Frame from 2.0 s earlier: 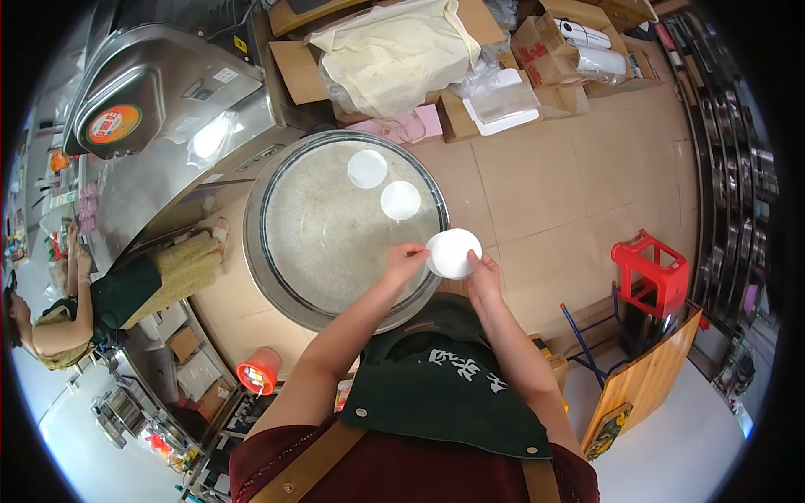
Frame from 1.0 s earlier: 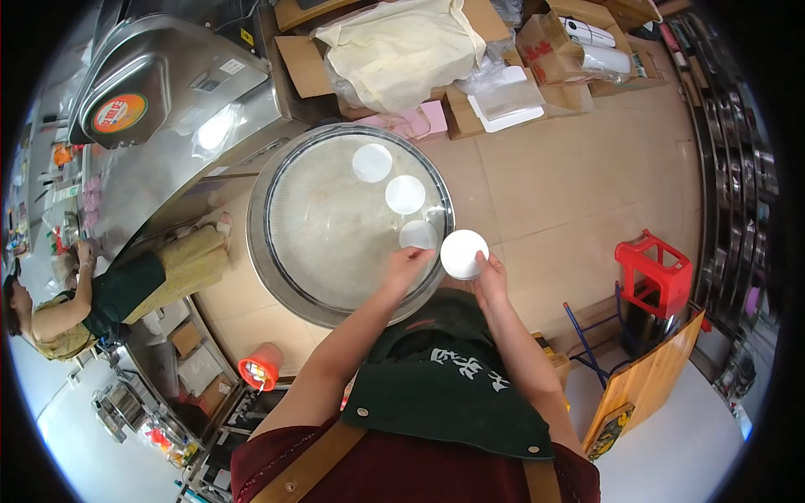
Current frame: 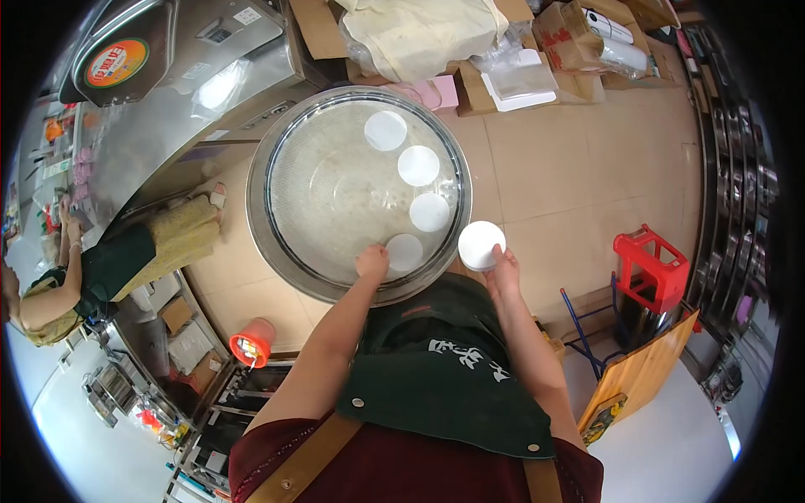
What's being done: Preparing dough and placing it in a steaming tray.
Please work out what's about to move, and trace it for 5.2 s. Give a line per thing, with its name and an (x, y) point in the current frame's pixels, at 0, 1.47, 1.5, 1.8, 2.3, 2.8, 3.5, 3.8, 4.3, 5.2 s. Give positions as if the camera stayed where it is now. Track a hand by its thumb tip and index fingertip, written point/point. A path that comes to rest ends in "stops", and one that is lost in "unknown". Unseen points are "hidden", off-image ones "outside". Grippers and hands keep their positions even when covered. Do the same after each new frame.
stack of white round paper liners: (482, 245) (454, 249) (455, 250) (459, 254) (449, 236) (426, 233) (419, 231) (433, 225) (444, 242) (410, 236)
white round paper liner: hidden (347, 159) (343, 154) (335, 136) stops
white round paper liner: hidden hidden hidden hidden hidden hidden (402, 236) (347, 196) (307, 158) (299, 160)
left hand: (385, 252)/(384, 252) (341, 178)/(339, 172) (336, 171)/(334, 166) (324, 149)/(321, 146) (397, 212)/(394, 207) (402, 231)/(399, 230) (388, 238)/(386, 235) (342, 213)/(339, 213) (300, 175)/(298, 177) (387, 242)/(387, 240)
right hand: (498, 244)/(492, 241) (468, 246)/(462, 243) (469, 247)/(464, 244) (473, 251)/(468, 249) (463, 234)/(456, 231) (441, 230)/(434, 228) (434, 227)/(427, 225) (448, 221)/(442, 219) (457, 239)/(454, 237) (426, 231)/(418, 229)

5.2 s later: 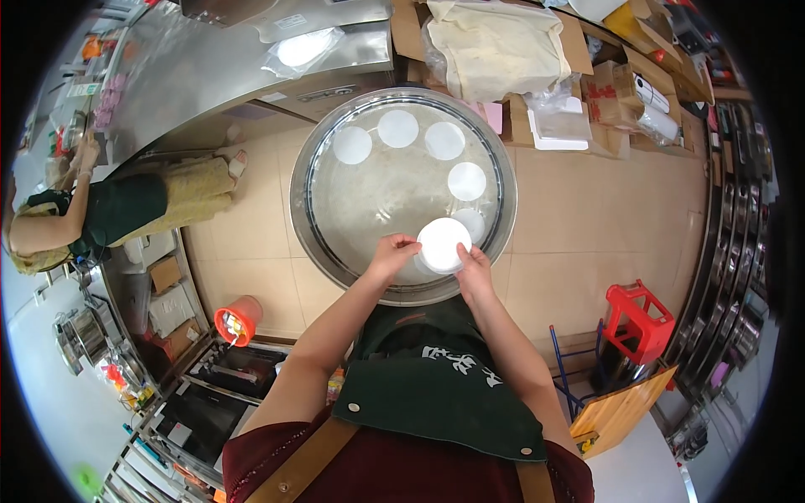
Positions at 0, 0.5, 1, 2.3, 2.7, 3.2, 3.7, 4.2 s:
stack of white round paper liners: (444, 245) (448, 243) (449, 258) (447, 255) (442, 257) (440, 254) (440, 254) (468, 255)
white round paper liner: hidden (364, 209) (337, 190) stops
white round paper liner: hidden hidden hidden hidden hidden hidden (425, 260) (384, 259)
left hand: (420, 246)/(419, 244) (357, 225)/(355, 225) (331, 206)/(329, 205) (355, 249)/(356, 245) (385, 250)/(386, 253) (415, 256)/(410, 254) (415, 260)/(414, 260) (371, 254)/(371, 247)
right hand: (460, 244)/(453, 240) (463, 242)/(458, 238) (462, 256)/(457, 252) (461, 252)/(454, 249) (457, 254)/(450, 252) (453, 251)/(446, 247) (453, 251)/(446, 249) (479, 253)/(474, 251)

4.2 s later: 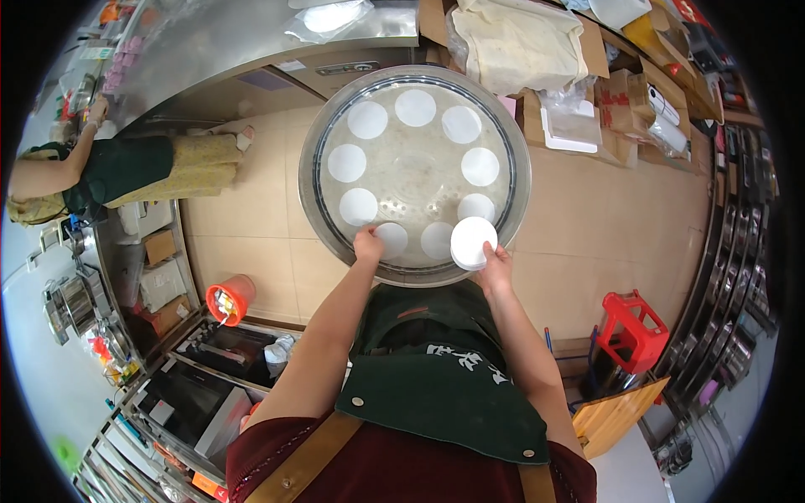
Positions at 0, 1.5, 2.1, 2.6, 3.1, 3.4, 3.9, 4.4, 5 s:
stack of white round paper liners: (474, 243) (466, 238) (492, 251) (485, 238) (487, 241) (489, 242) (496, 246) (494, 247) (506, 253)
white round paper liner: (389, 240) (407, 231) stops
white round paper liner: hidden (443, 227) (409, 157) (410, 153) (410, 153) (410, 153) (410, 153) (412, 151) (423, 149)
white round paper liner: hidden hidden hidden hidden (440, 202) (432, 190) (437, 186) stops
left hand: (374, 236)/(375, 229) (427, 227)/(427, 227) (393, 162)/(390, 162) (465, 234)/(463, 231) (415, 209)/(414, 207) (405, 198)/(403, 195) (390, 223)/(399, 217) (417, 187)/(418, 183) (440, 137)/(431, 134)
right hand: (486, 241)/(481, 239) (478, 241)/(473, 237) (504, 253)/(499, 250) (499, 239)/(492, 236) (499, 242)/(493, 239) (500, 245)/(494, 243) (507, 247)/(502, 245) (505, 248)/(500, 246) (518, 257)/(513, 252)

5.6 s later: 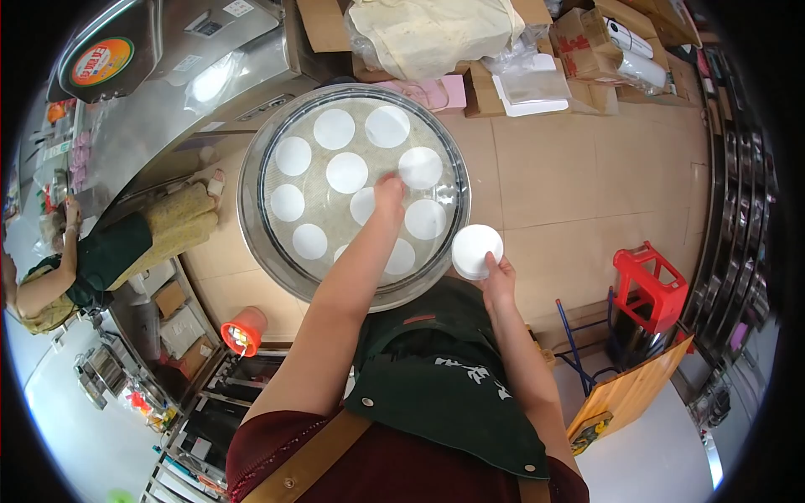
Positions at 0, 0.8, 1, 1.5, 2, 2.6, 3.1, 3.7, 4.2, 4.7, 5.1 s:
left hand: (401, 179)/(395, 173) (404, 215)/(403, 208) (408, 217)/(407, 209) (406, 215)/(405, 211) (328, 154)/(324, 148) (332, 148)/(329, 144) (299, 176)/(298, 171) (296, 198)/(297, 195) (298, 216)/(304, 209) (310, 231)/(317, 223) (320, 240)/(327, 229)

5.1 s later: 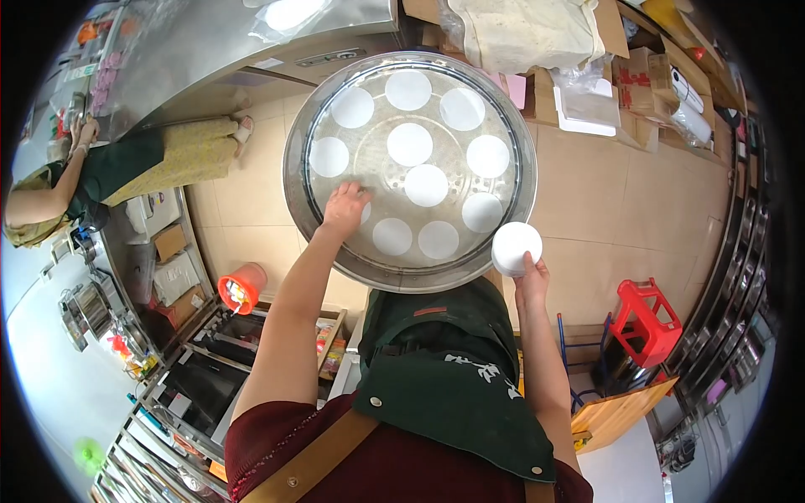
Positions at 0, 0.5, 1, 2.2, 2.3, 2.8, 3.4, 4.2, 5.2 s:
stack of white round paper liners: (517, 248) (517, 248) (517, 248) (516, 246) (517, 247) (516, 248) (495, 243) (494, 247) (441, 227)
white round paper liner: (438, 239) (438, 239) (438, 239) (438, 239) (438, 239) (442, 241) (442, 257) stops
left hand: (358, 206)/(368, 197) (364, 213)/(375, 200) (357, 212)/(368, 203) (402, 232)/(410, 221) (417, 231)/(422, 217) (424, 234)/(427, 219) (465, 232)/(461, 230) (358, 186)/(358, 188) (424, 223)/(425, 216)
right hand: (528, 252)/(525, 246) (528, 252)/(526, 246) (528, 251)/(525, 246) (527, 250)/(525, 245) (527, 250)/(525, 245) (526, 250)/(524, 245) (507, 245)/(502, 238) (508, 247)/(502, 243) (453, 230)/(449, 214)

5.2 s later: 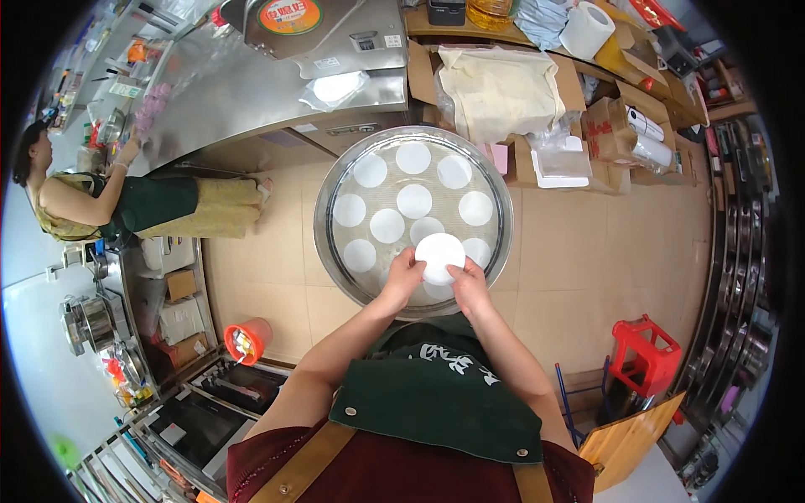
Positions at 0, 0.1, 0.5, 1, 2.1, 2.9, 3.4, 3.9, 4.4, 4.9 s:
stack of white round paper liners: (439, 258) (439, 255) (365, 130) (363, 91) (363, 84) stops
left hand: (425, 262)/(425, 257) (422, 255)/(422, 252) (364, 148)/(362, 144) (360, 108)/(358, 104) (324, 312)/(325, 311) (338, 291)/(338, 289) (339, 310)/(341, 309) (322, 318)/(324, 322) (354, 350)/(351, 358) (373, 386)/(364, 387)
right hand: (449, 265)/(445, 253) (448, 262)/(446, 249) (485, 264)/(485, 257) (488, 281)/(488, 275) (510, 330)/(513, 327) (492, 303)/(494, 306) (486, 282)/(488, 281) (487, 309)/(490, 305) (506, 314)/(519, 303) (502, 326)/(509, 312)

